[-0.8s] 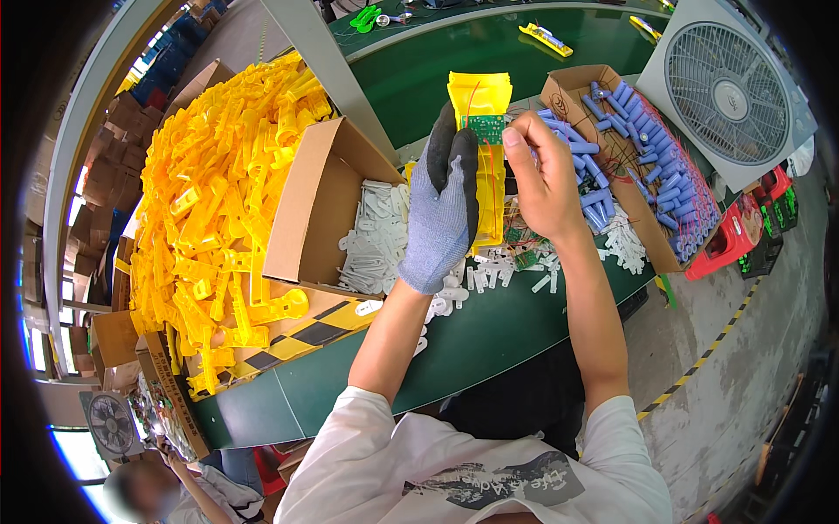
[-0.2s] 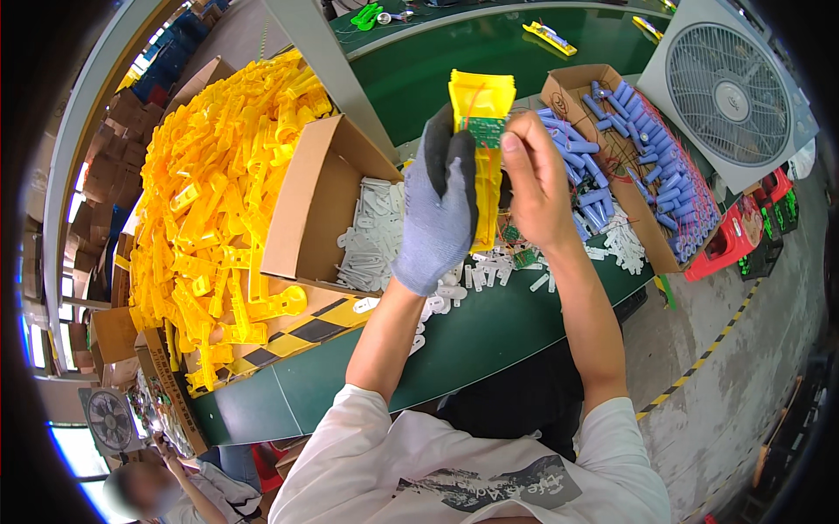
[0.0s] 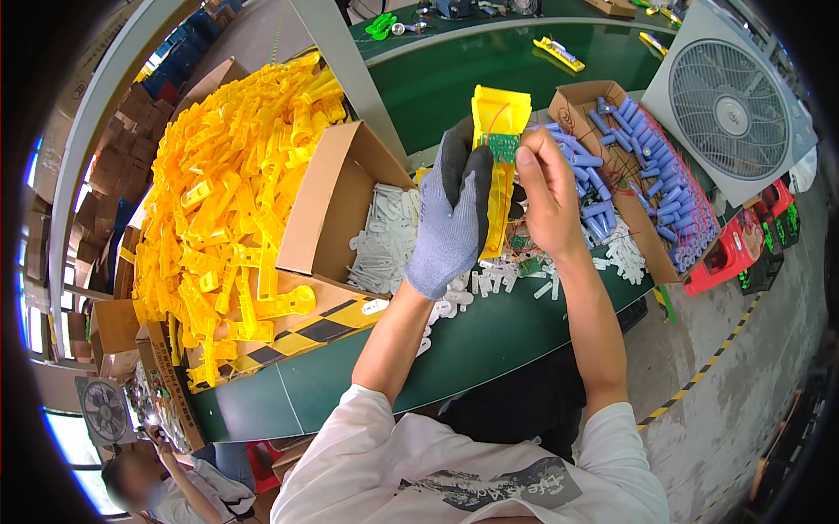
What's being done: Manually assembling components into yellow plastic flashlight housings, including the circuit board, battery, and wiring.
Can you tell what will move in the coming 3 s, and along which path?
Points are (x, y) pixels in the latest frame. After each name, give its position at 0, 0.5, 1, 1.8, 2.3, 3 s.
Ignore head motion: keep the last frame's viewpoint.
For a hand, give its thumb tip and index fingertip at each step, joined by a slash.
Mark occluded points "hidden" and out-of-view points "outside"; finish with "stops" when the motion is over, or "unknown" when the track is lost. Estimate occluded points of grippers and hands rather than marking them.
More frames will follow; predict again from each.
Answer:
yellow flashlight housing with green circuit board: (496, 168) (469, 179) (472, 318) (511, 339) (500, 341) (497, 349)
left hand: (481, 152)/(482, 123) (480, 152)/(474, 147) (449, 319)/(448, 311) (495, 352)/(502, 335) (476, 353)/(482, 338) (479, 370)/(481, 348)
right hand: (518, 152)/(516, 167) (549, 220)/(543, 222) (500, 347)/(519, 310) (525, 355)/(523, 324) (532, 356)/(527, 321) (570, 290)/(571, 283)

